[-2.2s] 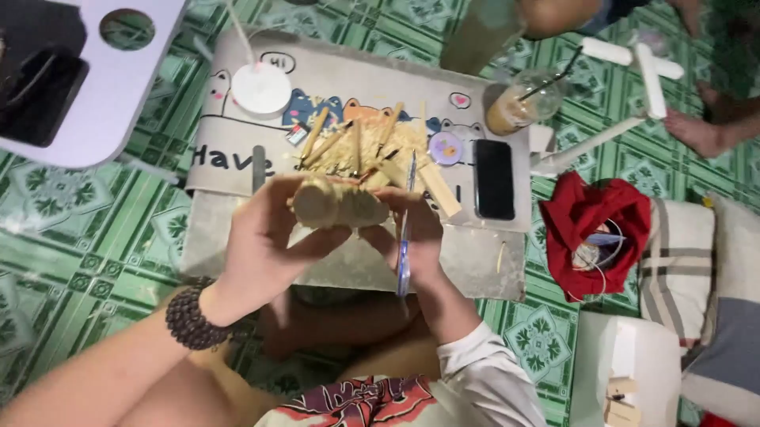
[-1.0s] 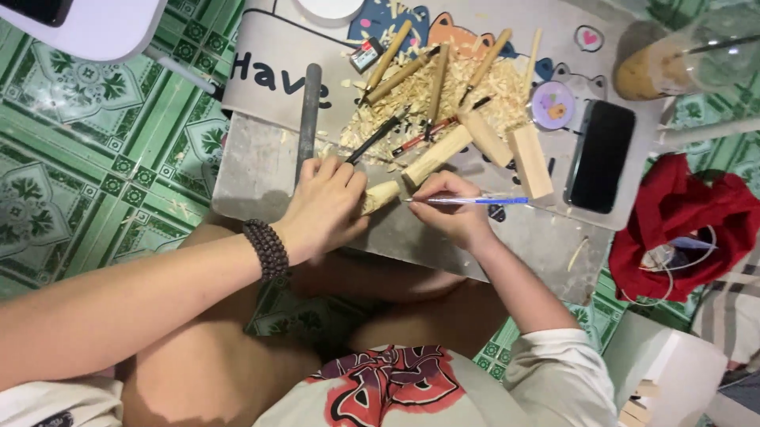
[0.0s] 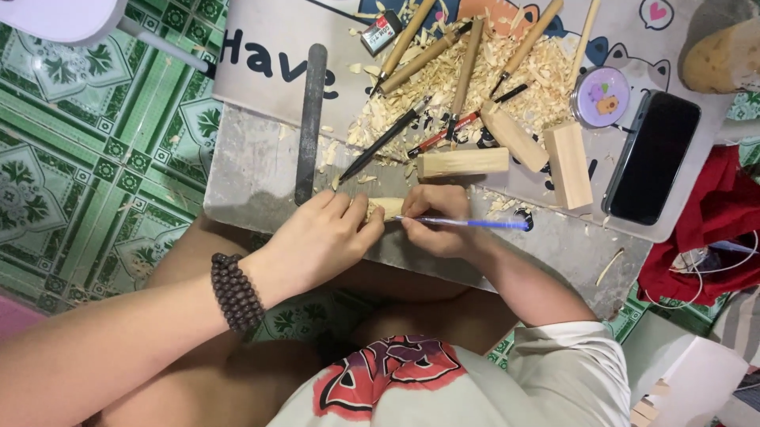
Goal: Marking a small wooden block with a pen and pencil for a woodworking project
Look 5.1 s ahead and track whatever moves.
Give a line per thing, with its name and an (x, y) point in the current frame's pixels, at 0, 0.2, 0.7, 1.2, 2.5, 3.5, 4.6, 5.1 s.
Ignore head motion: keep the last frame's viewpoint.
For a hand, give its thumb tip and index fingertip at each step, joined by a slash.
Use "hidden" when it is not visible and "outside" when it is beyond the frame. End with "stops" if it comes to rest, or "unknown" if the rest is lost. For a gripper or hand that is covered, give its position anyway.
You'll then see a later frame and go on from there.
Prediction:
right hand: (401, 222)/(410, 223) (406, 211)/(416, 212) (394, 217)/(406, 222) (392, 215)/(405, 222) (392, 214)/(406, 223) (391, 213)/(404, 219) (392, 215)/(403, 221) (407, 203)/(414, 203)

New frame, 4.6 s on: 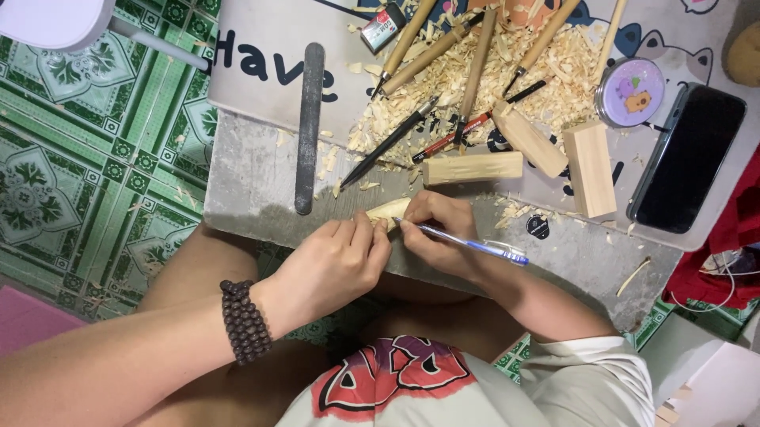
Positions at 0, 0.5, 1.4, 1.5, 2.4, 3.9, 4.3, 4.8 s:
carved wooden piece: (386, 213) (388, 215) (378, 225) (372, 226) (395, 234) stops
blue ballpoint pen: (465, 242) (481, 231) (481, 230) (475, 232) (481, 243) stops
left hand: (374, 235)/(381, 218) (372, 235)/(382, 221) (334, 238)/(337, 189) (341, 239)/(345, 197) (389, 256)/(402, 192) stops
right hand: (400, 223)/(411, 229) (416, 210)/(424, 209) (421, 214)/(424, 210) (407, 221)/(413, 212) (417, 210)/(426, 234) (410, 210)/(426, 238) stops

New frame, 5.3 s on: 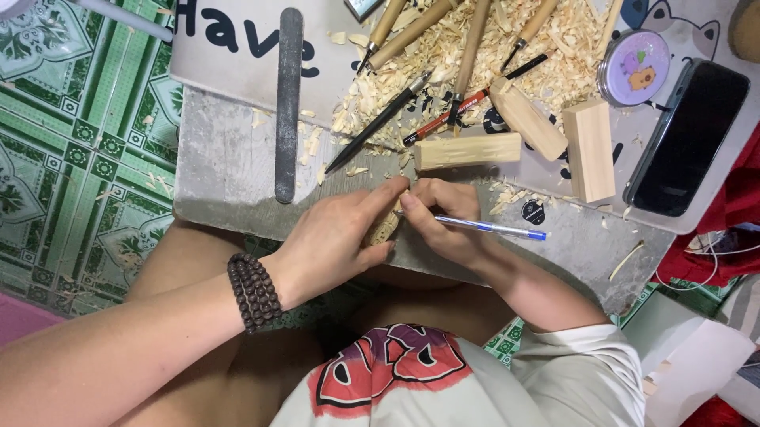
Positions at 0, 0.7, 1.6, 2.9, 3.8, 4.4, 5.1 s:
blue ballpoint pen: (477, 225) (473, 223) (487, 210) (481, 228) (483, 222) (479, 228) (479, 228)
left hand: (385, 243)/(398, 182) (381, 242)/(396, 178) (384, 244)/(392, 179) (383, 240)/(386, 187) stops

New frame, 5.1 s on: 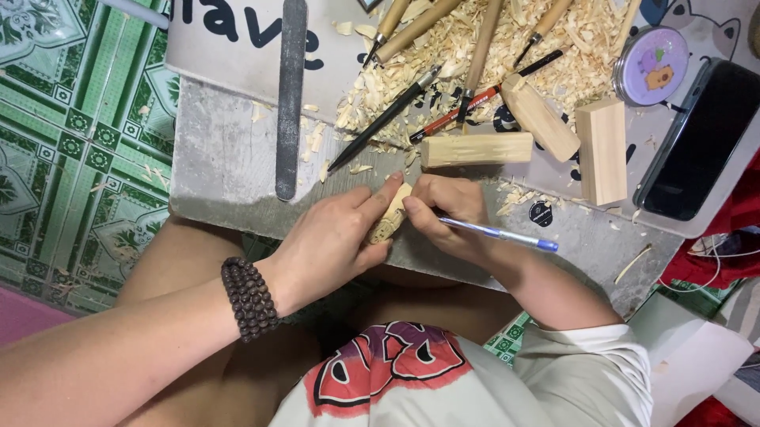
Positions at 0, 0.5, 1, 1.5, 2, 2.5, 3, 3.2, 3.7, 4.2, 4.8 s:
carved wooden piece: (391, 215) (394, 213) (405, 197) (395, 202) (391, 211) (409, 213) (406, 208) (406, 214) (400, 219) stops
blue ballpoint pen: (487, 230) (498, 235) (467, 111) (421, 95) stops
red and black pencil: (462, 109) (462, 109) (462, 109) (462, 109) (462, 109) (462, 109) (677, 241) (518, 227) (511, 247) (511, 243) (515, 238)
left hand: (382, 239)/(388, 185) (384, 239)/(393, 178) (369, 217)/(407, 172) (365, 224)/(365, 206) (369, 227)/(362, 209) (384, 225)/(380, 213) (387, 232)/(399, 184) (389, 237)/(407, 187) stops
right hand: (405, 193)/(426, 224) (425, 210)/(428, 209) (510, 71)/(509, 46) (517, 82)/(520, 74) outside (562, 61)/(557, 43) (527, 188)/(540, 179) (440, 226)/(440, 206) (416, 228)/(428, 234) (418, 227)/(430, 233) (421, 224)/(433, 230)

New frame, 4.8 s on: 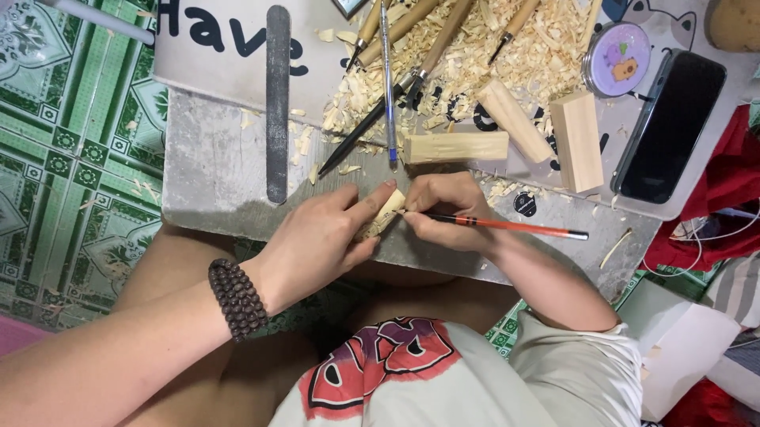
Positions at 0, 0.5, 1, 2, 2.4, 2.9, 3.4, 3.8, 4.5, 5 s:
carved wooden piece: (385, 213) (376, 205) (377, 200) (476, 181) (490, 182) (510, 175) (574, 144) (564, 81) (474, 127) (476, 129)
red and black pencil: (496, 224) (498, 234) (481, 242) (561, 262) (576, 251) (611, 224) (668, 220) (642, 160) (502, 199) (486, 203)
black craft knife: (359, 132) (359, 132) (359, 132) (359, 132) (359, 132) (399, 138) (401, 139) (412, 134) (497, 175) (504, 172)
left hand: (370, 234)/(387, 183) (357, 229)/(353, 196) (365, 223)/(353, 203) (415, 174)/(420, 135) (372, 63)/outside (354, 128)/(344, 111) (349, 127)/(334, 113) (313, 90)/(357, 72) (396, 154)/(414, 129) (379, 156)/(412, 136)
right hand: (405, 217)/(417, 222) (414, 213)/(423, 209) (397, 215)/(408, 218) (499, 181)/(476, 146) (513, 187)/(494, 146) (539, 163)/(498, 138) (607, 133)/(566, 105) (570, 94)/(574, 31) (436, 157)/(469, 72) (441, 153)/(472, 75)

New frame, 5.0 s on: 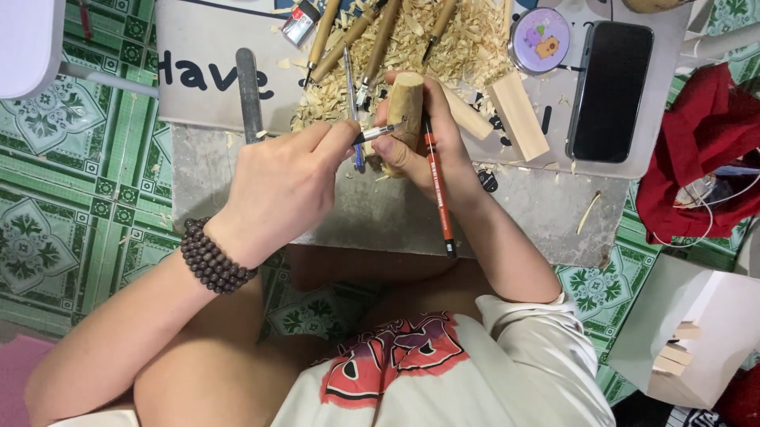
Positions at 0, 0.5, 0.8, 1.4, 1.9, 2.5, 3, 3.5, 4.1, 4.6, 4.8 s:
carved wooden piece: (404, 119) (398, 121) (393, 123) (394, 119) (388, 128) (383, 132) (383, 131) (382, 127) (380, 144) (386, 140) (389, 138)
red and black pencil: (438, 184) (435, 187) (422, 192) (416, 187) (407, 192) (401, 187) (402, 186) (405, 181) (418, 205) stops
black craft knife: (370, 134) (361, 140) (365, 140) (370, 130) (363, 147) (360, 138) (360, 133) (356, 128) (352, 165) (357, 160) (364, 150)
left hand: (326, 155)/(345, 133) (336, 153)/(338, 138) (332, 156)/(351, 126) (352, 143)/(363, 122) (333, 165)/(343, 141) (332, 165)/(336, 142) (335, 149)/(337, 133) (342, 139)/(336, 132) (321, 173)/(333, 148) (329, 173)/(338, 147) (333, 169)/(342, 145)
right hand: (376, 144)/(391, 75) (369, 150)/(383, 76) (365, 150)/(379, 81) (370, 131)/(377, 87) (365, 161)/(371, 79) (356, 151)/(371, 84) (357, 146)/(374, 80) (359, 137)/(380, 75) (363, 187)/(350, 103) (366, 179)/(368, 71) (366, 164)/(374, 73)

